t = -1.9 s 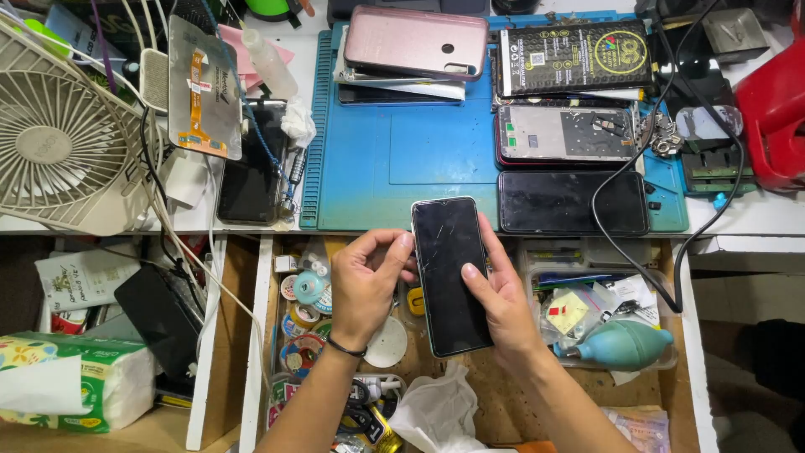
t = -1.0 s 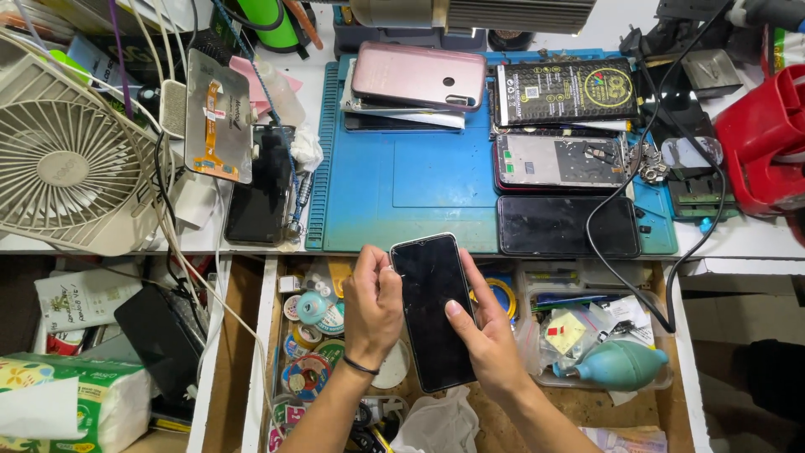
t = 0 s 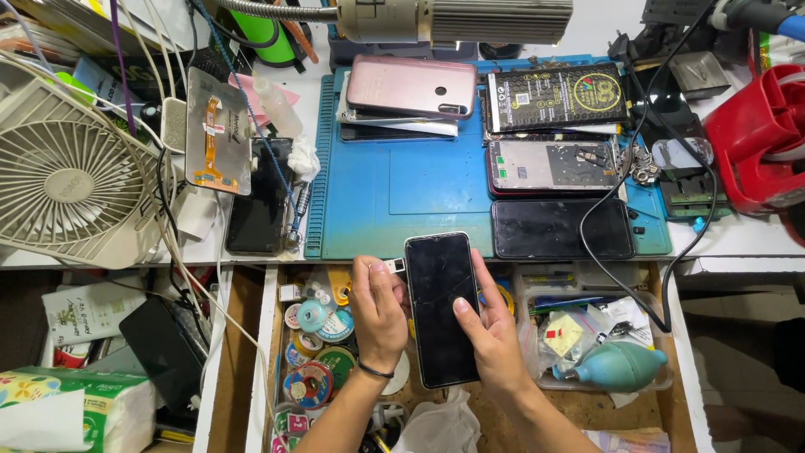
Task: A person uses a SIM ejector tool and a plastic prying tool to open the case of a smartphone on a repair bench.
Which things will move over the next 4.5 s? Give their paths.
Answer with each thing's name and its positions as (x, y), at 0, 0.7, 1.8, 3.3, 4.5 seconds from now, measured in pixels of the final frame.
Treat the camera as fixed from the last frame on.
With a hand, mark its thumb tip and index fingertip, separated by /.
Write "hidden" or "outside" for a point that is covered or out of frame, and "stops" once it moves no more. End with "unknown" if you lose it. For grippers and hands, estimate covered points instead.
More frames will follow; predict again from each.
mint green smartphone: (444, 310) (461, 300) (478, 302) (506, 304) (462, 300)
small white SIM tray: (394, 266) (365, 192) (360, 184) stops
left hand: (374, 265)/(388, 281) (359, 182)/(355, 206) (502, 411)/(456, 284) (474, 414)/(473, 353) (639, 408)/(669, 388)
right hand: (457, 301)/(473, 250) (474, 290)/(487, 243) (488, 288)/(482, 241) (541, 299)/(454, 263) (461, 308)/(477, 252)

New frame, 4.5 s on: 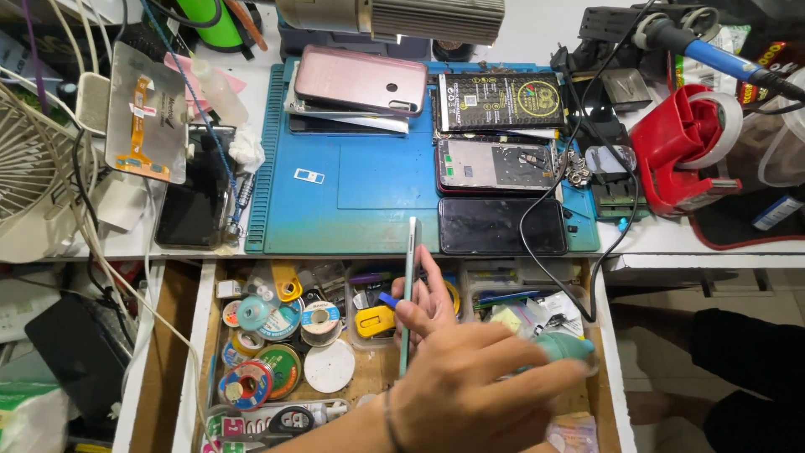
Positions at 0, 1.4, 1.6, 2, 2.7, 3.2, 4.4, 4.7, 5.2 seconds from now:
mint green smartphone: (407, 296) (404, 298) (407, 301) (425, 291) (444, 281) (428, 291) (440, 281) stops
red tape dispenser: (686, 150) (757, 235) (748, 266) (376, 209) (348, 172) stops
left hand: (556, 391)/(581, 371) outside (786, 384)/(776, 384) (388, 335)/(412, 311) (397, 399)/(355, 338) (366, 401)/(352, 409) (395, 449)/(402, 390) (364, 426)/(362, 428) (372, 435)/(355, 440)
right hand: (405, 303)/(424, 249) (398, 308)/(416, 253) (400, 309)/(416, 252) (418, 305)/(441, 245) (435, 288)/(448, 233) (418, 303)/(440, 235) (431, 291)/(447, 230) stops

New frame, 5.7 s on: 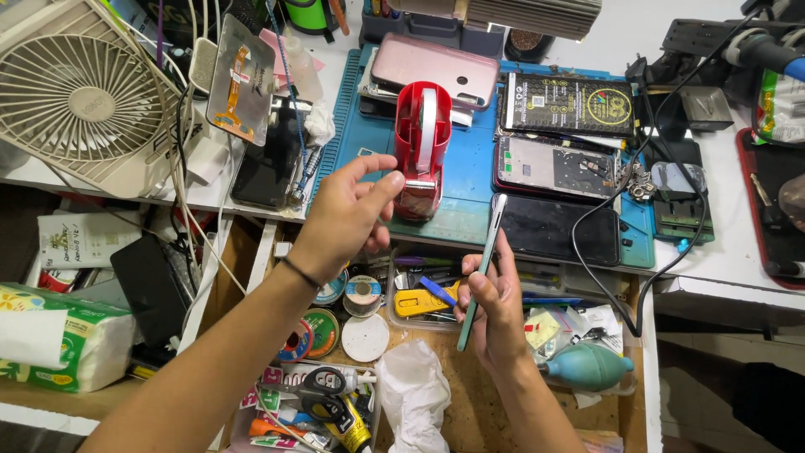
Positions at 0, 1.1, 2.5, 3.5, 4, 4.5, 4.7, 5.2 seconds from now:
left hand: (398, 176)/(397, 167) (415, 178)/(417, 181) (407, 358)/(413, 362) (418, 191)/(420, 174) (430, 189)/(423, 173) (424, 194)/(431, 183) (423, 196)/(432, 183) (468, 261)/(450, 203)

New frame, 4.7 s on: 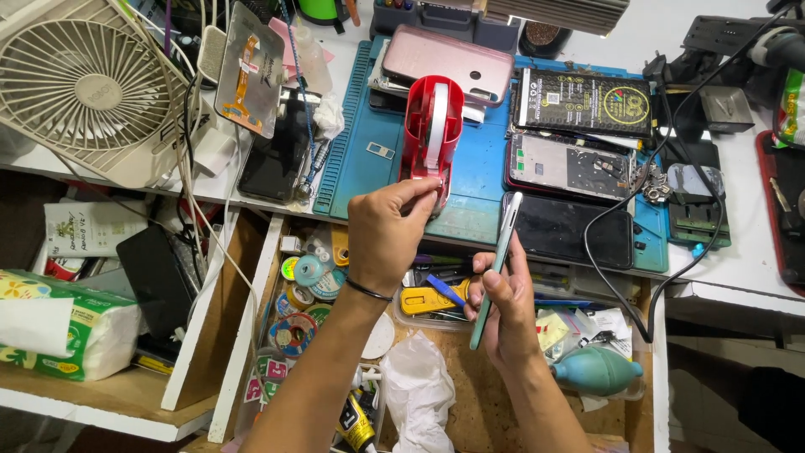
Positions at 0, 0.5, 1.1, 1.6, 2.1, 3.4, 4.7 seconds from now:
mint green smartphone: (496, 271) (479, 278) (481, 279) (483, 279) (484, 277) (487, 276) (489, 274)
left hand: (433, 192)/(442, 179) (479, 260)/(462, 201) (481, 262)/(455, 194) (469, 247)/(449, 193) (483, 270)/(483, 268) (483, 265)/(484, 264) (494, 267)/(461, 223)
right hand: (489, 274)/(508, 227) (470, 284)/(500, 228) (464, 283)/(504, 222) (470, 285)/(503, 227) (469, 284)/(506, 221) (470, 280)/(511, 220) (477, 286)/(513, 228)

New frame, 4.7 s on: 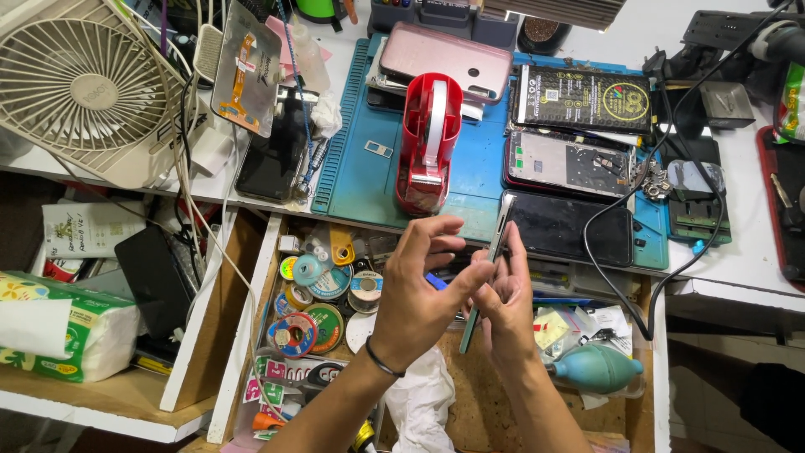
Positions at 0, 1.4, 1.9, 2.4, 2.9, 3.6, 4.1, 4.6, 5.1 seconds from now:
mint green smartphone: (488, 272) (492, 271) (491, 273) (504, 279) (459, 271) (395, 291) (495, 257) (509, 259) (513, 260)
left hand: (492, 265)/(458, 220) (491, 382)/(459, 269) (484, 375)/(451, 266) (415, 305)/(400, 227) (443, 324)/(456, 300) (351, 294)/(353, 273) (457, 315)/(433, 301) (417, 356)/(429, 355) (409, 394)/(432, 338)
right hand: (475, 284)/(512, 225) (482, 285)/(520, 222) (487, 294)/(513, 224) (530, 289)/(482, 228) (470, 291)/(497, 220) (431, 314)/(421, 296) (497, 273)/(484, 247) (517, 276)/(506, 247) (522, 271)/(505, 254)

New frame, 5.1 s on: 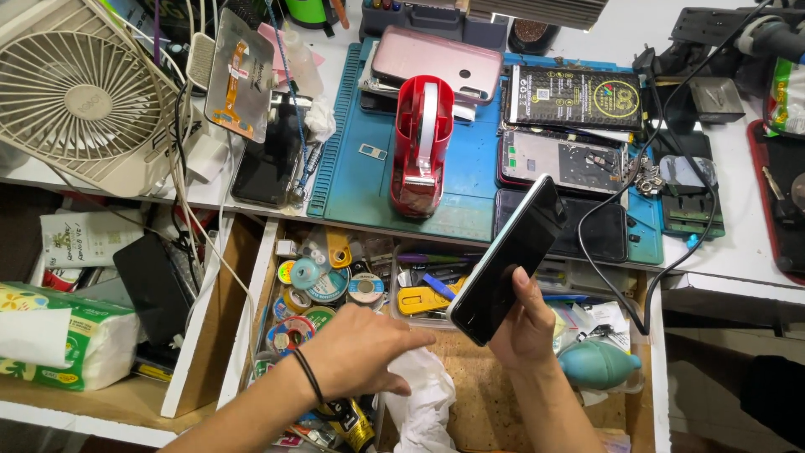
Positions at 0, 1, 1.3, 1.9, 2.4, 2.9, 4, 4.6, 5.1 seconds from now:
mint green smartphone: (508, 260) (506, 260) (506, 260) (505, 260) (504, 261) (506, 261) (505, 274) stops
left hand: (408, 396)/(430, 340) (422, 162)/(425, 167) (428, 177)/(428, 182) (426, 192)/(424, 198) (431, 185)/(428, 173) (428, 192)/(433, 177) (454, 289)/(429, 194) (470, 295)/(438, 201) (474, 297)/(442, 199)
right hand: (517, 272)/(500, 255) (520, 273)/(510, 248) (520, 275)/(510, 250) (519, 272)/(508, 253) (519, 269)/(508, 257) (517, 276)/(508, 245) (511, 286)/(492, 272) (513, 288)/(474, 289) (515, 287)/(478, 296)

